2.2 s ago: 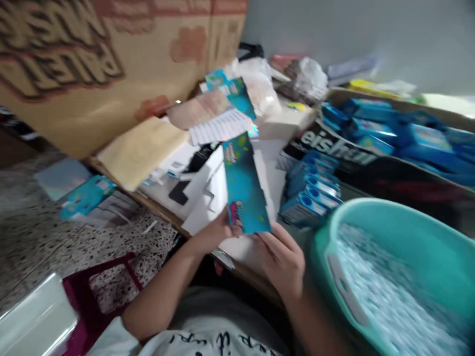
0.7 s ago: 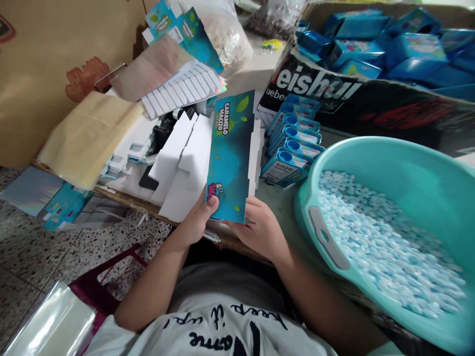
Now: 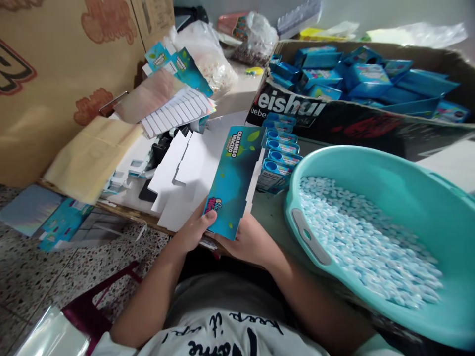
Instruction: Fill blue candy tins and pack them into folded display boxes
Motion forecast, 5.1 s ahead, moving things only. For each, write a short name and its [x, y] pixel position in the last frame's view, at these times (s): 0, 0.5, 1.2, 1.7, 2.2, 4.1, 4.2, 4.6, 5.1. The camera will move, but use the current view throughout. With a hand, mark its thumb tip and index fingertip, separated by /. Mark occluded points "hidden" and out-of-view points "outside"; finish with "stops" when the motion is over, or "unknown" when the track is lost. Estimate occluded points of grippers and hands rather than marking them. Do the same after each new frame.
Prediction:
teal cardboard display box: [235, 181] [200, 216] [227, 219] [230, 212] [237, 218] [209, 217] [220, 210] stops
left hand: [214, 205]/[223, 199] [134, 202]/[153, 196] [216, 212]/[214, 215] [219, 211]/[218, 216] [227, 217]/[218, 217] unknown
right hand: [209, 229]/[207, 228] [214, 234]/[210, 233] [225, 213]/[229, 228] unknown

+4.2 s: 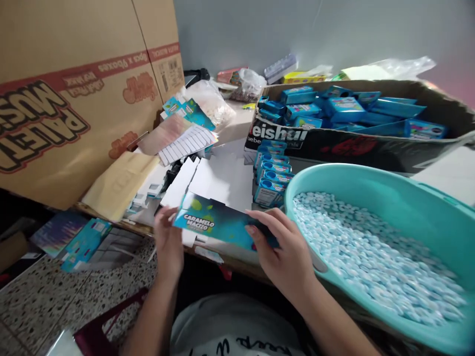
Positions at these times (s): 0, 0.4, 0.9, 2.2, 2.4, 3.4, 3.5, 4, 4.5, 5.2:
teal cardboard display box: [223, 223] [228, 226] [229, 230] [233, 238] [239, 240] [239, 240] [238, 240] [242, 232] [240, 193] [239, 202]
stack of white cardboard blanks: [212, 180] [212, 180] [212, 180] [212, 180] [212, 180] [218, 191] [215, 190] [122, 160] [113, 149] [136, 157]
left hand: [179, 223]/[172, 205] [223, 231]/[219, 243] [225, 217]/[221, 226] [199, 207]/[185, 210] [195, 186]/[176, 179] [197, 195]/[182, 175] [196, 194]/[181, 175] [100, 170]/[87, 171] [80, 133]/[76, 120] [266, 150]/[271, 146]
right hand: [253, 224]/[244, 216] [235, 241]/[234, 252] [229, 235]/[229, 239] [242, 256]/[235, 257] [254, 261]/[249, 260] [266, 265]/[250, 265] [267, 265]/[250, 264] [264, 259]/[252, 257] [231, 205]/[226, 198] [230, 231]/[218, 212]

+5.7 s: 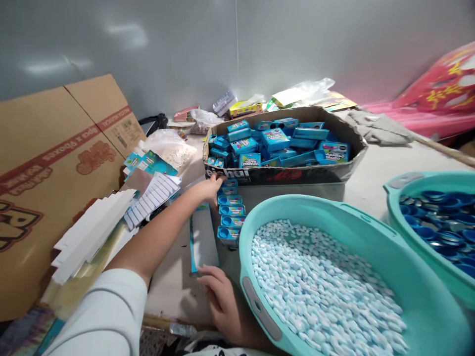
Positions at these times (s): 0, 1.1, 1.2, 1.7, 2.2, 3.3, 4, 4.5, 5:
pair of blue candy tins: [228, 186] [200, 203] [200, 203] [198, 207] stops
left hand: [215, 210]/[227, 180] [195, 214]/[200, 191] [194, 215]/[198, 191] [193, 216]/[195, 193] [189, 217]/[191, 190] [192, 217]/[195, 196] [197, 218]/[193, 216] [202, 219]/[200, 201] [240, 218]/[242, 197]

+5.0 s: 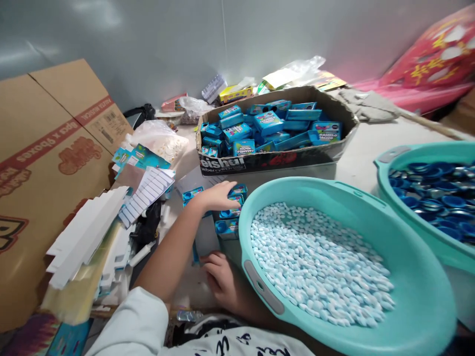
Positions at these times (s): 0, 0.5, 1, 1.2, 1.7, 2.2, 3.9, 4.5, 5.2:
teal cardboard display box: [205, 234] [205, 232] [205, 231] [204, 229] [205, 237] [205, 237] [201, 244] [199, 237] [198, 233]
pair of blue candy tins: [236, 195] [236, 191] [232, 187] [206, 183] [199, 218] [201, 216] hidden [193, 217] [193, 217]
pair of blue candy tins: [228, 222] [228, 222] [228, 222] [228, 222] [228, 222] [228, 222] [208, 214] [189, 257] [195, 251]
left hand: [239, 204]/[239, 184] [240, 197]/[237, 182] [231, 199]/[230, 181] [208, 197]/[200, 167] [201, 231]/[199, 205] [199, 231]/[198, 205] [209, 228]/[200, 196] [186, 269]/[188, 233] [192, 261]/[196, 233]
right hand: [209, 273]/[201, 278] [208, 273]/[199, 276] [208, 274]/[199, 276] [207, 272]/[199, 276] [207, 272]/[197, 275] [207, 273]/[197, 275] [201, 280]/[195, 285] [198, 292]/[193, 298] [205, 278]/[204, 283]

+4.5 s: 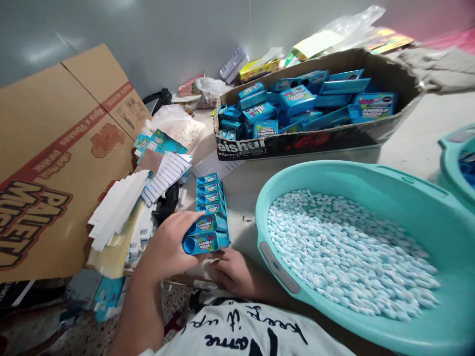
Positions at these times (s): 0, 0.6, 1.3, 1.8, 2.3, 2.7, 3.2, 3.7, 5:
teal cardboard display box: [215, 220] [215, 216] [213, 213] [207, 210] [206, 209] [205, 210] [207, 210] [206, 208] [209, 212]
pair of blue candy tins: [206, 234] [211, 231] [211, 227] [205, 224] [205, 223] [205, 223] [206, 225] [203, 223] [199, 227]
left hand: [203, 246]/[206, 213] [208, 240]/[213, 215] [206, 237]/[209, 210] [191, 222]/[188, 199] [206, 222]/[186, 199] [204, 221]/[198, 197] [200, 216]/[190, 198] [196, 214]/[195, 199] [215, 244]/[212, 218]
right hand: [213, 268]/[208, 272] [220, 256]/[219, 260] [220, 255]/[217, 258] [215, 216]/[211, 203] unknown

